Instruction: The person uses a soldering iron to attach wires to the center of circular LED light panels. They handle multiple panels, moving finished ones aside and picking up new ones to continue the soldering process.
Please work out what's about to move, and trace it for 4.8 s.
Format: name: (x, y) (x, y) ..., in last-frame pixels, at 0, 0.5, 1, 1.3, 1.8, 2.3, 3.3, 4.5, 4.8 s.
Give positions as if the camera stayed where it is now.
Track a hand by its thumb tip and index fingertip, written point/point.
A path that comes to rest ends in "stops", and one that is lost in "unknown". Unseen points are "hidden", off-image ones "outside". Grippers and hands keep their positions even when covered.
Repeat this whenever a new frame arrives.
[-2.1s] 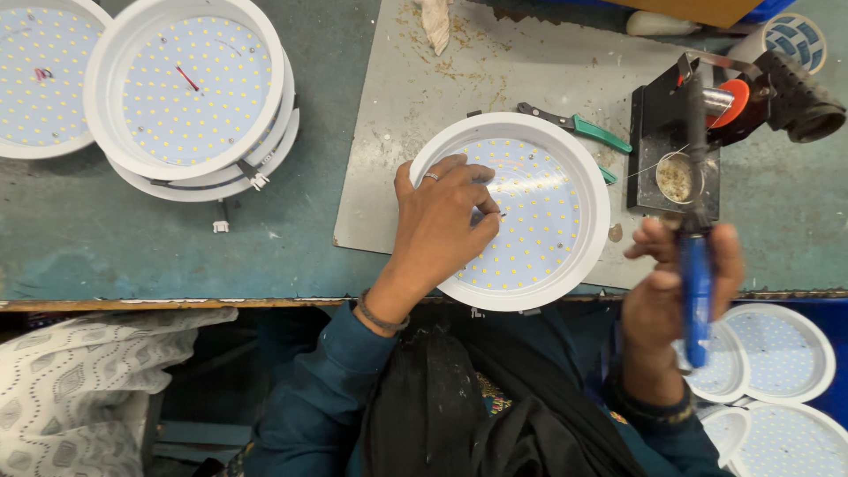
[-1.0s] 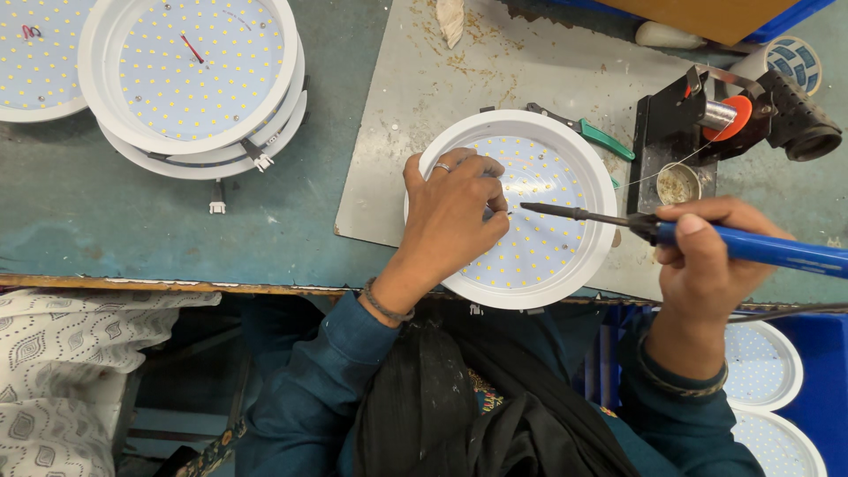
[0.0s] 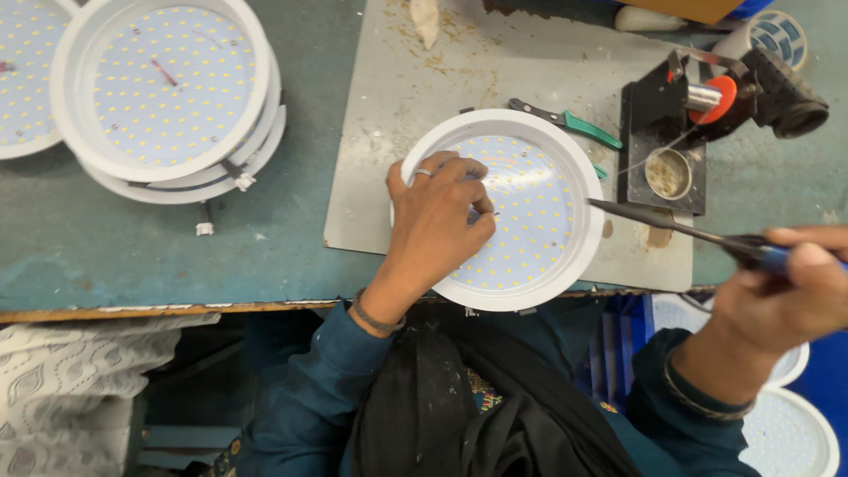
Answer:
blue-handled soldering iron: (762, 253) (736, 281) (728, 282) (725, 278) (736, 251) (663, 230) (680, 228) (713, 230) (641, 205)
round white LED panel: (500, 209) (500, 209) (500, 209) (500, 209) (500, 209) (500, 209) (500, 209) (531, 203) (518, 205)
left hand: (486, 217)/(481, 218) (491, 214)/(484, 214) (491, 214)/(486, 213) (491, 214)/(485, 212) (495, 218)/(492, 218) (493, 218)/(489, 218) (494, 219)/(490, 221) (668, 177)/(669, 129) (516, 202)/(514, 198)
right hand: (813, 245)/(792, 246) (748, 269)/(739, 272) (738, 269)/(728, 272) (738, 265)/(727, 270) (771, 242)/(748, 250) (676, 212)/(662, 221) (714, 234)/(695, 221) (697, 250)/(720, 220) (568, 240)/(638, 202)

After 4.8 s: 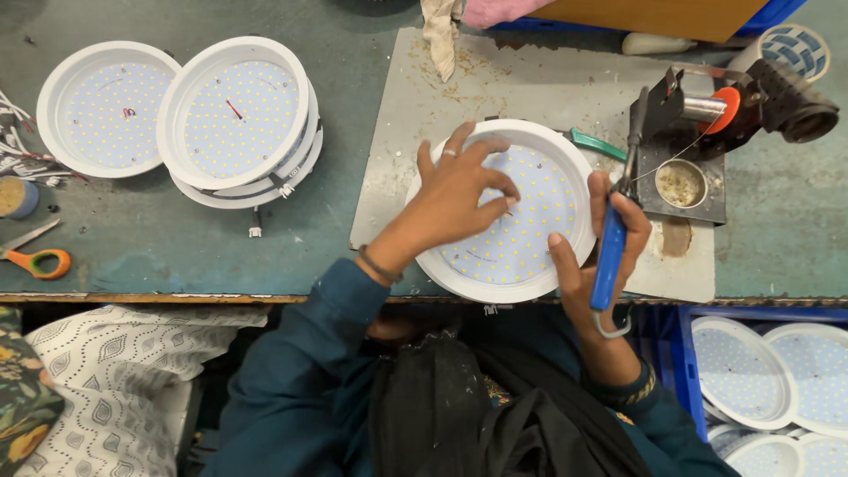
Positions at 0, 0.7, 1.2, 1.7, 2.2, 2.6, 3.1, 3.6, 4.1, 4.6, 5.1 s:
blue-handled soldering iron: (619, 205) (607, 208) (594, 214) (598, 219) (616, 217) (708, 238) (653, 237) (642, 228) (654, 224) (636, 228) (643, 231)
round white LED panel: (506, 211) (491, 211) (491, 209) (492, 211) (492, 210) (485, 213) stops
left hand: (507, 209)/(505, 205) (478, 213)/(475, 218) (495, 221)/(490, 218) (488, 217)/(481, 218) (484, 218)/(486, 218) (483, 215)/(480, 216) (477, 216)/(476, 220) stops
right hand: (556, 242)/(612, 202) (564, 244)/(596, 205) (558, 257)/(579, 225) (559, 261)/(585, 229) (572, 248)/(611, 218) (728, 272)/(748, 229) (662, 229)/(667, 225) (638, 215)/(636, 218) (656, 205)/(654, 211) (628, 213)/(626, 217) (642, 218)/(639, 222)

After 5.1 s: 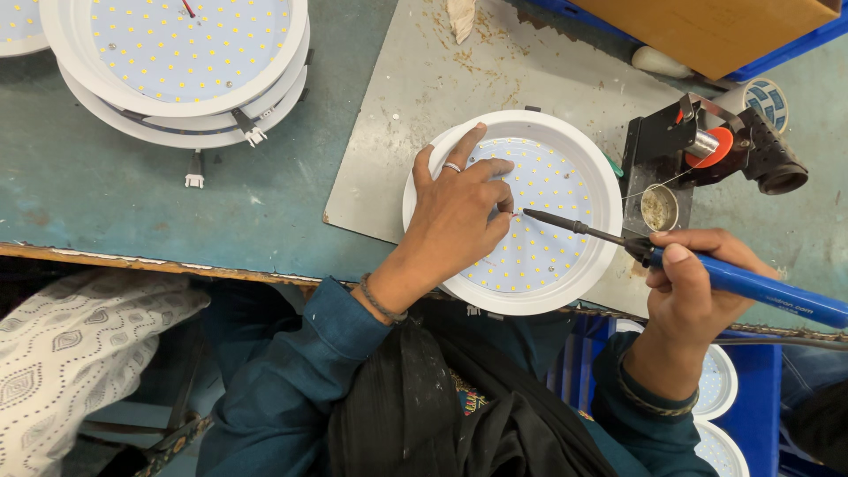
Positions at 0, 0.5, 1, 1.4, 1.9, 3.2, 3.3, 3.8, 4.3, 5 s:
blue-handled soldering iron: (673, 261) (696, 256) (712, 246) (689, 266) (643, 247) (589, 184) (587, 183) (577, 171) (575, 176) (570, 179)
round white LED panel: (514, 212) (514, 212) (512, 125) outside hidden hidden hidden hidden hidden hidden
round white LED panel: hidden hidden (497, 215) (497, 215) (497, 215) (474, 245) (471, 246) (463, 243) (459, 245) (456, 244)
left hand: (502, 218)/(502, 220) (484, 169)/(490, 137) (457, 52)/(447, 14) outside outside (477, 265)/(482, 255) (476, 267)/(480, 257) (464, 249)/(465, 245) (458, 252)/(452, 253) (451, 252)/(454, 241)
right hand: (680, 250)/(666, 251) (720, 254)/(698, 247) (737, 272)/(702, 269) (715, 282)/(701, 270) (657, 274)/(653, 238) (529, 232)/(590, 189) (527, 231)/(588, 186) (523, 225)/(580, 175) (522, 228)/(577, 179) (524, 229)/(568, 186)

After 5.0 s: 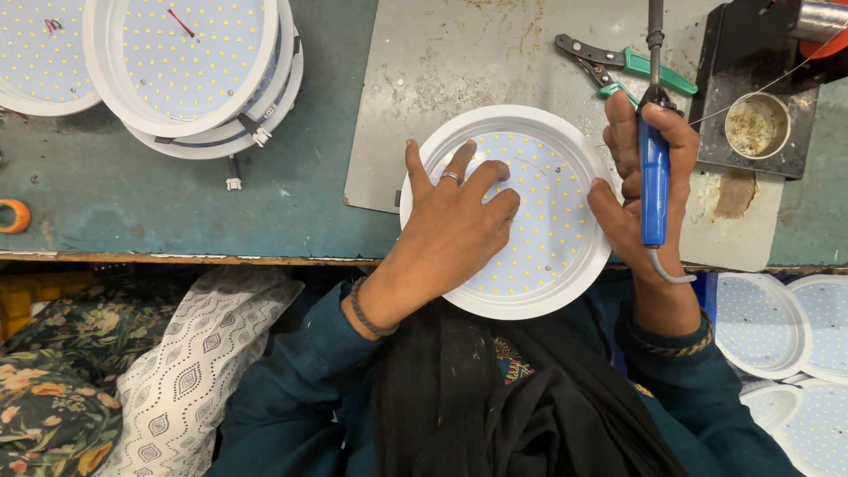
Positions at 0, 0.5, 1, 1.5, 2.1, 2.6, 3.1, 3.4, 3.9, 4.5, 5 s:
blue-handled soldering iron: (653, 114) (666, 123) (717, 172) (713, 256) (669, 253) (681, 254) (664, 273) (692, 267) (704, 255) (716, 199) (629, 182)
round white LED panel: (509, 212) (510, 213) (510, 215) (510, 215) (510, 215) (510, 215) (510, 215) (510, 215) (510, 215) (482, 233) (489, 223)
left hand: (502, 221)/(505, 209) (498, 215)/(500, 201) (496, 217)/(497, 210) (495, 213)/(496, 204) (484, 212)/(499, 204) (489, 213)/(505, 202) (493, 214)/(506, 202) (498, 220)/(507, 203) (479, 224)/(495, 205) (407, 229)/(408, 198) (496, 208)/(510, 194)
right hand: (598, 185)/(645, 126) (607, 187)/(661, 130) (678, 206)/(728, 170) (754, 247)/(757, 236) (672, 241)/(657, 236) (693, 243)/(686, 235) (659, 260)/(650, 250) (700, 258)/(723, 237) (732, 249)/(745, 235) (760, 230)/(730, 188) (575, 233)/(621, 185)

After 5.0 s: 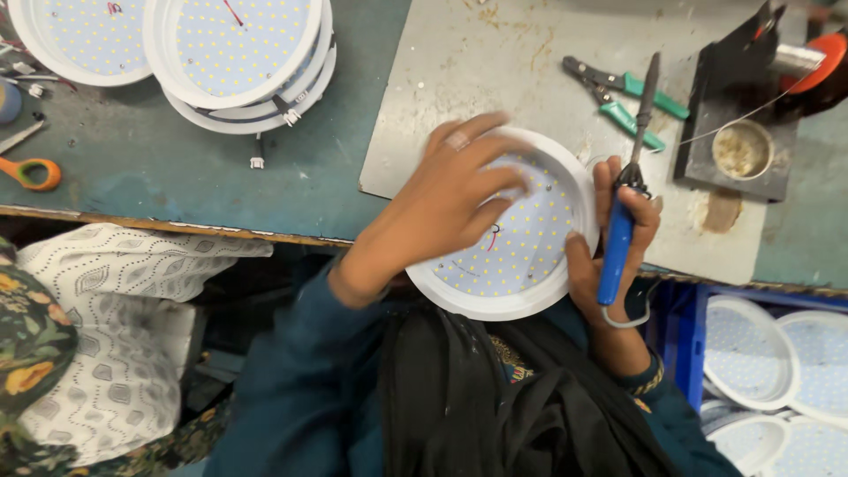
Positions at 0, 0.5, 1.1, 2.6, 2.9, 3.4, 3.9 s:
blue-handled soldering iron: (627, 192) (649, 201) (657, 203) (717, 292) (669, 292) (656, 284) (678, 285)
round white LED panel: (496, 224) (508, 224) stops
left hand: (505, 205)/(520, 192) (480, 237)/(496, 234) (498, 245)/(502, 240) (496, 232)/(486, 233) stops
right hand: (575, 239)/(620, 192) (580, 238)/(641, 206) (583, 240)/(654, 206) (756, 323)/(767, 279) (687, 293)/(670, 278) (666, 277)/(653, 267) (695, 279)/(713, 265)

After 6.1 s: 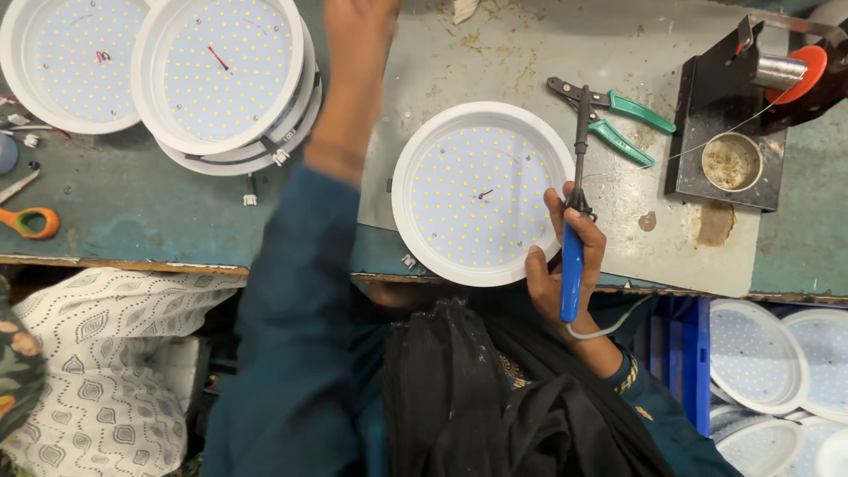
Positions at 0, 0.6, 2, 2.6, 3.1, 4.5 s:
blue-handled soldering iron: (575, 212) (583, 219) (575, 218) (576, 219) (575, 219) (606, 266)
round white LED panel: (485, 193) (490, 211) stops
left hand: (426, 19)/(421, 1) (462, 229)/(470, 214) (490, 221)/(483, 218) (482, 223)/(478, 218) stops
right hand: (535, 251)/(566, 214) (548, 261)/(573, 221) (545, 258)/(565, 216) (545, 261)/(565, 220) (542, 261)/(564, 221) (616, 260)/(608, 248)

